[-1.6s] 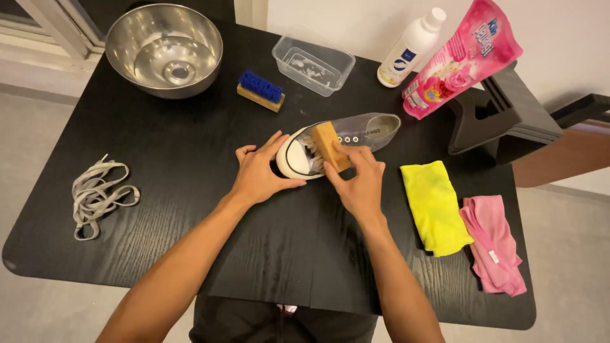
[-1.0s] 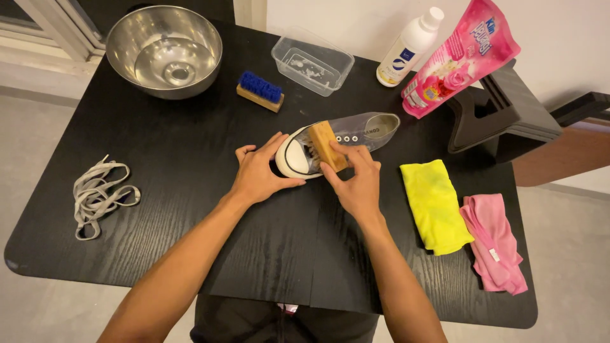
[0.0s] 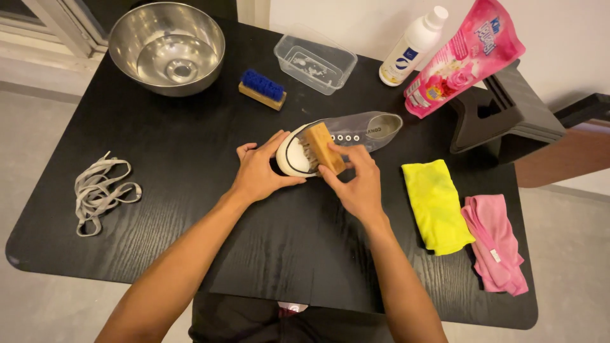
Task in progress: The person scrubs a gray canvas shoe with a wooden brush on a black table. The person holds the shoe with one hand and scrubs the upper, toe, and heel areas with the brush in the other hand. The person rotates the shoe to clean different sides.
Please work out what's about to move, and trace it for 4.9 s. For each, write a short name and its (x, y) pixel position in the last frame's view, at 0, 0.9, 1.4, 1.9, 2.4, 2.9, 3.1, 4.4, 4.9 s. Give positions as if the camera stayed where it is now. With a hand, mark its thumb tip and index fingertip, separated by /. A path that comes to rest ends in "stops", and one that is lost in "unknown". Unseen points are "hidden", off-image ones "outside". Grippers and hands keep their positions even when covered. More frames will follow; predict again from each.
wooden brush with brown bristles: (324, 148) (379, 130) (351, 135) (326, 143) (376, 130) (314, 159) (334, 151) (311, 156) (339, 145)
right hand: (318, 170)/(328, 146) (369, 148)/(383, 128) (345, 157)/(355, 132) (318, 167)/(331, 137) (366, 148)/(382, 123) (315, 183)/(316, 156) (336, 172)/(336, 158) (315, 176)/(314, 155) (335, 166)/(345, 140)

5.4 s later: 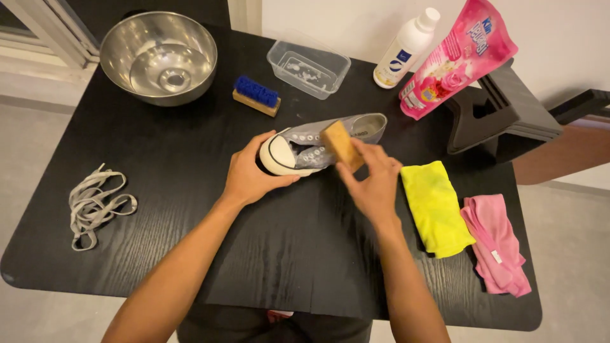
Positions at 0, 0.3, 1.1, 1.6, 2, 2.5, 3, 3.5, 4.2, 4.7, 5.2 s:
gray canvas shoe: (323, 145) (314, 142) (304, 138) (325, 149) (326, 148) (324, 144) (327, 142) (326, 144) (323, 146) (324, 146) (324, 154)
wooden brush with brown bristles: (341, 146) (329, 146) (382, 128) (329, 146) (358, 135) (412, 129) (398, 130) (404, 131) (395, 133) (389, 134) (386, 144)
left hand: (296, 181)/(274, 131) (288, 173)/(263, 134) (276, 155)/(253, 127) (294, 189)/(277, 135) (293, 190)/(284, 139) (283, 180)/(281, 134) (281, 177)/(277, 130) (283, 177)/(279, 131) (282, 182)/(277, 134) (281, 182)/(277, 133) (286, 194)/(288, 153)
right hand: (337, 168)/(350, 140) (327, 169)/(339, 140) (376, 147)/(396, 129) (325, 170)/(339, 144) (349, 155)/(367, 133) (410, 145)/(427, 124) (407, 144)/(413, 124) (409, 149)/(418, 125) (398, 151)/(407, 125) (395, 152)/(402, 126) (383, 156)/(399, 131)

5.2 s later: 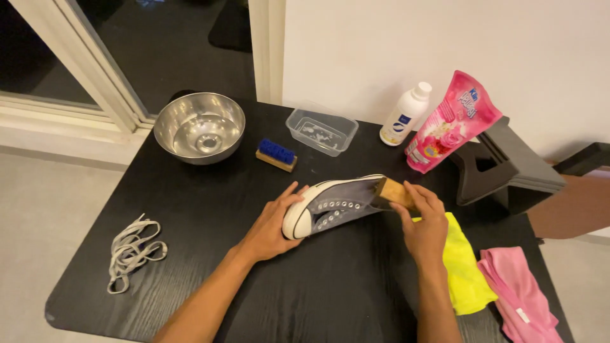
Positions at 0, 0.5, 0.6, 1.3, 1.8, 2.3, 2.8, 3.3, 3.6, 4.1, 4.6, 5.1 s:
wooden brush with brown bristles: (396, 194) (360, 201) (346, 208) (339, 213) (426, 191) (392, 190) (393, 189) (339, 206) (370, 197) (342, 209) (334, 214) (331, 218)
left hand: (302, 241)/(304, 202) (308, 246)/(308, 204) (309, 245)/(306, 202) (312, 242)/(307, 188) (300, 235)/(306, 187) (300, 237)/(308, 190) stops
right hand: (393, 205)/(406, 182) (350, 213)/(366, 195) (336, 222)/(353, 200) (328, 226)/(344, 204) (424, 199)/(439, 187) (392, 200)/(403, 179) (394, 200)/(405, 181) (335, 222)/(344, 198) (361, 207)/(378, 188) (336, 226)/(348, 199) (328, 231)/(339, 204) (324, 235)/(336, 210)

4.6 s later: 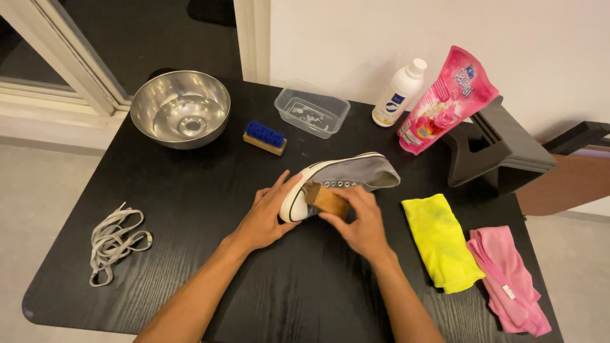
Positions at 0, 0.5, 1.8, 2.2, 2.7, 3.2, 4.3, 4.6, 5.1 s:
gray canvas shoe: (337, 183) (337, 183) (337, 183) (335, 182) (332, 179) (327, 175) (331, 177) stops
wooden brush with brown bristles: (326, 200) (322, 204) (353, 183) (352, 184) (349, 186) (329, 193) (379, 174) (384, 172) (395, 173)
left hand: (301, 223)/(301, 175) (301, 222)/(302, 175) (300, 223)/(301, 176) (299, 222)/(299, 175) (301, 222)/(291, 169) (302, 224)/(286, 168) (311, 228)/(305, 171) (322, 195)/(320, 163) (339, 156)/(337, 149)
right hand: (320, 218)/(331, 190) (315, 221)/(328, 196) (342, 194)/(365, 180) (341, 195)/(361, 181) (340, 195)/(360, 182) (330, 207)/(332, 180) (380, 180)/(390, 165) (384, 180)/(395, 163) (395, 180)/(410, 163)

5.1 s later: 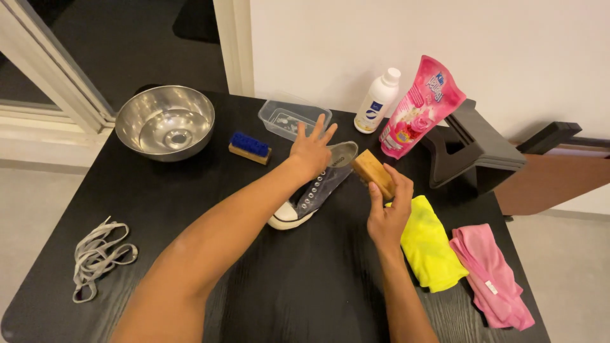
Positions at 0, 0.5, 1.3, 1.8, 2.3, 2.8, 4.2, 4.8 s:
gray canvas shoe: (313, 187) (312, 186) (316, 205) (310, 204) (319, 207) (325, 202) (319, 200) (317, 202)
wooden brush with brown bristles: (374, 174) (383, 171) (359, 179) (378, 174) (361, 173) (351, 222) (344, 191) (337, 206)
left hand: (322, 162)/(320, 156) (314, 175)/(308, 173) (304, 193)/(306, 188) (278, 190)/(274, 187) (303, 194)/(298, 190) (315, 194)/(316, 189) (308, 190)/(318, 178) (299, 189)/(309, 177)
right hand: (374, 181)/(387, 164) (381, 179)/(401, 162) (358, 187)/(374, 165) (376, 183)/(394, 166) (361, 181)/(373, 168) (345, 236)/(367, 215) (337, 201)/(358, 178) (333, 216)/(351, 193)

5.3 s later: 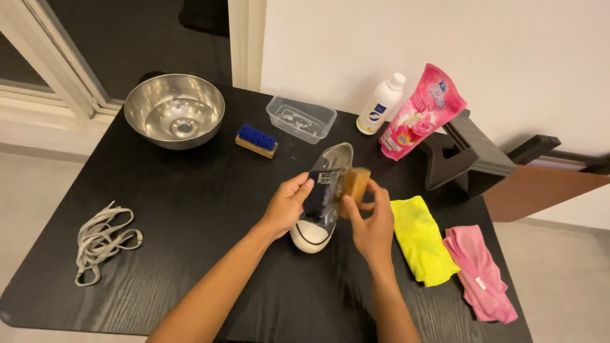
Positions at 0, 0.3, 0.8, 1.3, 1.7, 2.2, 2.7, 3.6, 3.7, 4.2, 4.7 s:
wooden brush with brown bristles: (352, 192) (349, 193) (334, 190) (321, 200) (336, 196) (340, 192) (327, 193) (335, 192) (343, 182) (329, 194) (327, 202)
left hand: (308, 185)/(318, 177) (307, 180)/(317, 174) (302, 170)/(326, 171) (282, 158)/(315, 171) (299, 173)/(312, 173) (312, 189)/(319, 173) (306, 187)/(314, 172) (306, 188)/(314, 174) (309, 190)/(317, 174) (303, 170)/(316, 173) (291, 161)/(311, 170)
right hand: (345, 199)/(364, 180) (341, 203)/(362, 182) (325, 200)/(345, 176) (314, 220)/(329, 190) (328, 210)/(348, 185) (335, 201)/(354, 178) (319, 207)/(337, 181) (329, 201)/(351, 182) (334, 191)/(359, 172) (319, 202)/(341, 180) (322, 214)/(338, 191)

